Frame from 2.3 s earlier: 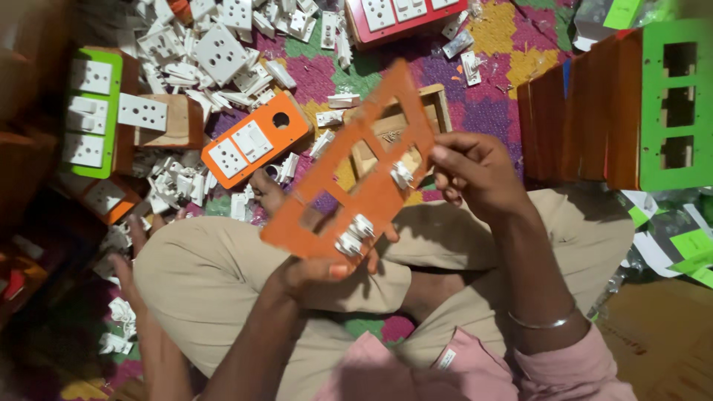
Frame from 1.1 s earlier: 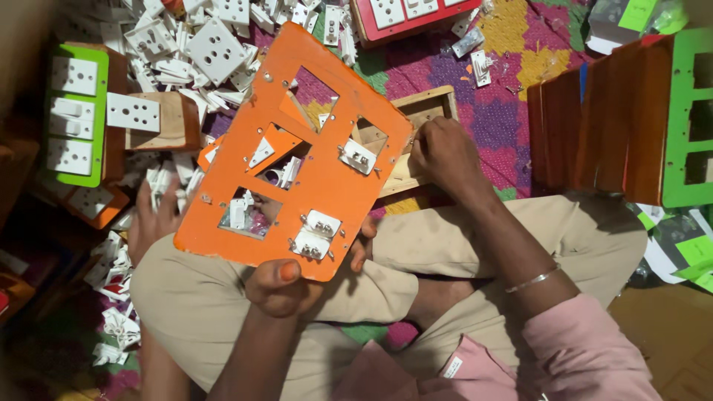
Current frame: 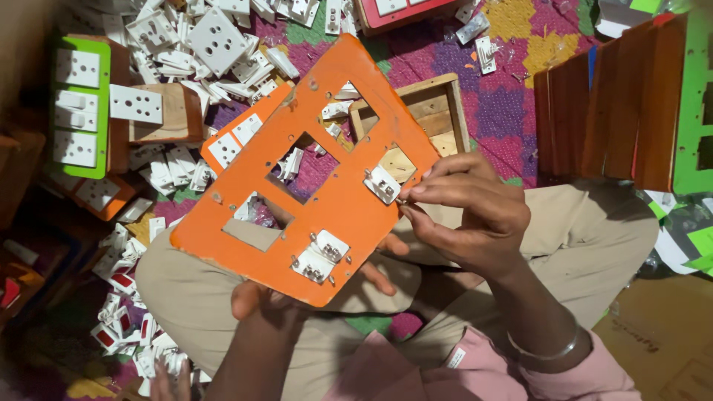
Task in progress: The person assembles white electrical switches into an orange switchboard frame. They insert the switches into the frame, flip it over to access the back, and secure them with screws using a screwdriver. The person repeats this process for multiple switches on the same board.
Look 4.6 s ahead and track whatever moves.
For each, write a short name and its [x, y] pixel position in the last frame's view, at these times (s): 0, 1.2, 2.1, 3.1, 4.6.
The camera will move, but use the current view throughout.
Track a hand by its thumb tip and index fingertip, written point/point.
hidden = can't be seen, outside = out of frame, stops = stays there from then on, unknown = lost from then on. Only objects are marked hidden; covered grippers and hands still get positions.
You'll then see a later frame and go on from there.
orange switchboard frame: [310, 176] [321, 163] [320, 163] [315, 162] [296, 156]
left hand: [270, 271]/[359, 189] [253, 257]/[277, 170] [249, 252]/[276, 171] [253, 265]/[277, 175] [242, 255]/[327, 166]
right hand: [410, 210]/[417, 190] [405, 200]/[406, 185] [396, 233]/[419, 202] [386, 240]/[406, 189] [420, 124]/[427, 118]

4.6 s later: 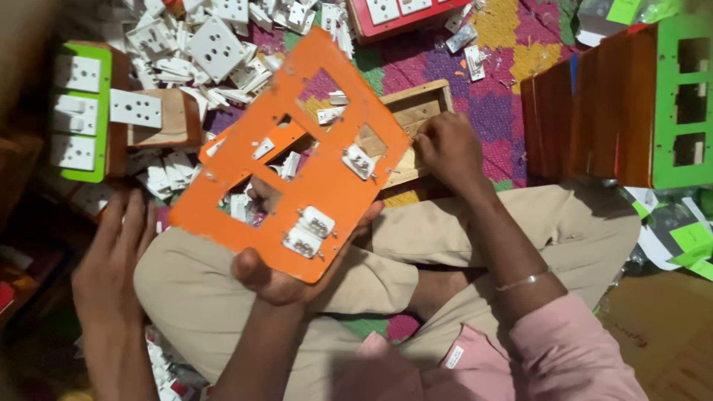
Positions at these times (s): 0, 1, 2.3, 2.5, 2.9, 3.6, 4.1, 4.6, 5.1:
orange switchboard frame: [293, 159] [350, 178] [395, 213] [386, 219] [360, 181] [374, 189] [405, 138] [396, 176] [369, 165]
left hand: [241, 256]/[323, 170] [330, 273]/[379, 178] [400, 331]/[382, 185] [398, 324]/[386, 180] [349, 166]/[350, 149] [371, 195]/[386, 143] [396, 178]/[409, 115] [385, 165]/[391, 118] [278, 131]/[286, 91]
right hand: [412, 130]/[419, 125] [398, 181]/[399, 167] [412, 193]/[418, 176] [412, 191]/[417, 174] [393, 178]/[399, 170] [399, 176]/[433, 97] [407, 100]/[397, 40] [423, 137]/[428, 82] [388, 168]/[413, 109]

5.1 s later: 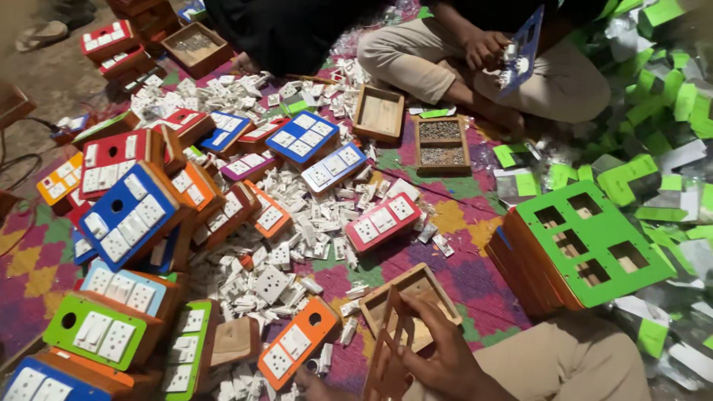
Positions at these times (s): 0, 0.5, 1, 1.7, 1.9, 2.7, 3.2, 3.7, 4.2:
orange switchboard frame: [387, 348] [390, 351] [389, 354] [388, 363] [391, 363] [404, 357] [356, 313] [179, 369] [233, 365]
left hand: [313, 336]/[318, 304] [327, 340]/[330, 310] [336, 342]/[335, 310] [366, 365]/[360, 316] outside/[403, 352] outside/[359, 336] [336, 372]/[320, 348] outside outside
right hand: [402, 347]/[406, 296] [401, 346]/[405, 295] [398, 347]/[405, 298] [399, 343]/[408, 295] [405, 341]/[411, 293] [439, 329]/[427, 312] [433, 316]/[422, 290] [390, 326]/[399, 320] [360, 283]/[360, 275]

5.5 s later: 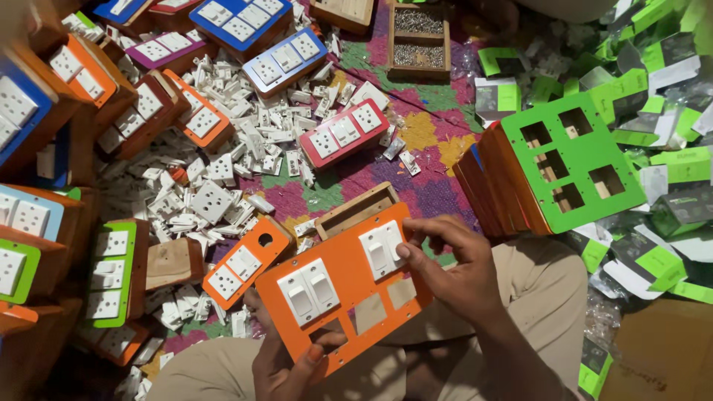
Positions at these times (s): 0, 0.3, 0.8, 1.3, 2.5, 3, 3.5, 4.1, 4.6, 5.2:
orange switchboard frame: [348, 292] [341, 290] [354, 300] [358, 315] [303, 305] [309, 302] [332, 302] [345, 302] [339, 302] [345, 296]
white rocker switch: [391, 245] [387, 244] [378, 260] [356, 280] [287, 267] [296, 265] [327, 268] [334, 270] stops
left hand: [307, 350]/[298, 308] [306, 343]/[302, 303] [243, 310]/[230, 271] [346, 279]/[345, 264] [274, 275]/[270, 270] [285, 267]/[281, 261] [325, 269]/[315, 260] [334, 272]/[326, 260] stops
right hand: [402, 250]/[406, 222] [402, 246]/[398, 219] [387, 260]/[384, 252] [369, 280]/[365, 268] [362, 240]/[364, 235] [371, 233]/[371, 221] [382, 277]/[381, 258] [366, 284]/[365, 245] [373, 285]/[363, 272] [371, 282]/[368, 269]

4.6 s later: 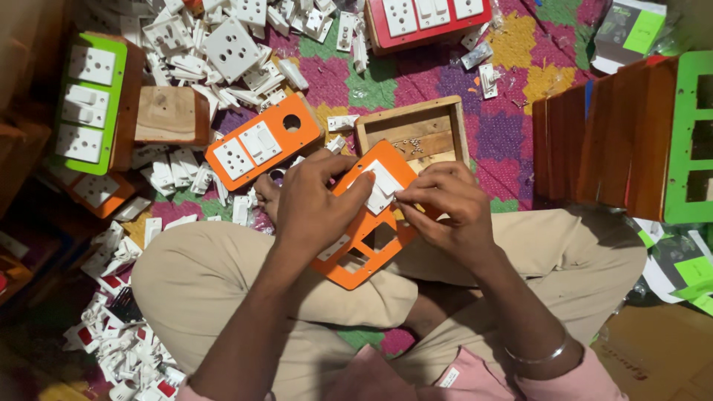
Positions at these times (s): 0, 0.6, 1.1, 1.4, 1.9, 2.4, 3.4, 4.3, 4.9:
orange switchboard frame: [362, 216] [371, 212] [366, 217] [369, 219] [365, 219] [367, 220] [304, 192] [337, 204] [366, 219]
white rocker switch: [384, 180] [387, 180] [391, 186] [394, 188] [392, 187] [392, 189] [308, 154] [355, 169] [386, 186]
left hand: [367, 178]/[356, 163] [372, 178]/[359, 163] [378, 185]/[367, 169] [380, 187]/[369, 171] [378, 185]/[367, 170] [380, 187]/[368, 170] [286, 154]/[272, 141] [338, 169]/[327, 154] [376, 187]/[369, 171]
right hand: [404, 209]/[398, 192] [404, 205]/[406, 190] [405, 208]/[413, 194] [407, 209]/[406, 181] [402, 206]/[400, 187] [404, 210]/[402, 189] [398, 189]/[407, 183] [430, 163]/[428, 155] [400, 190]/[407, 162]

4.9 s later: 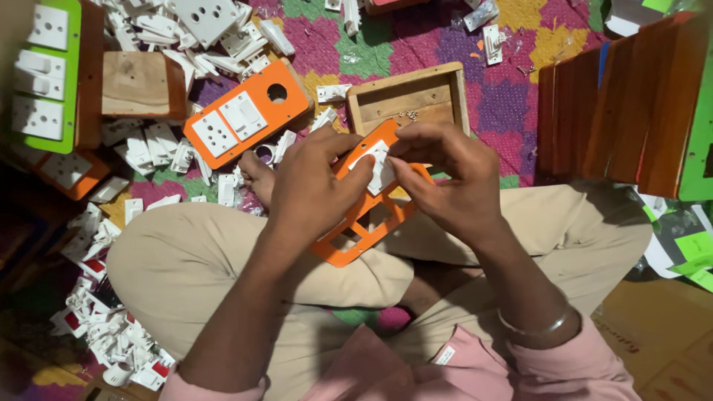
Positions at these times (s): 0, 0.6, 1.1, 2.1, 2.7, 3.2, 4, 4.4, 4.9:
orange switchboard frame: [359, 195] [365, 198] [373, 200] [369, 215] [389, 220] [367, 305] [363, 322] stops
white rocker switch: [380, 159] [383, 160] [396, 169] [384, 171] [396, 182] [358, 269] [361, 295] stops
left hand: [370, 161]/[362, 143] [375, 163]/[368, 144] [384, 166]/[376, 149] [365, 161]/[357, 150] [375, 172]/[371, 163] [336, 250]/[349, 226] [346, 273]/[348, 245] stops
right hand: [395, 164]/[402, 133] [395, 170]/[391, 135] [392, 163]/[392, 116] [410, 125]/[414, 119] [431, 155]/[429, 149] [397, 259]/[394, 242] [389, 283]/[388, 266] [386, 276]/[378, 266] [396, 268]/[386, 265]

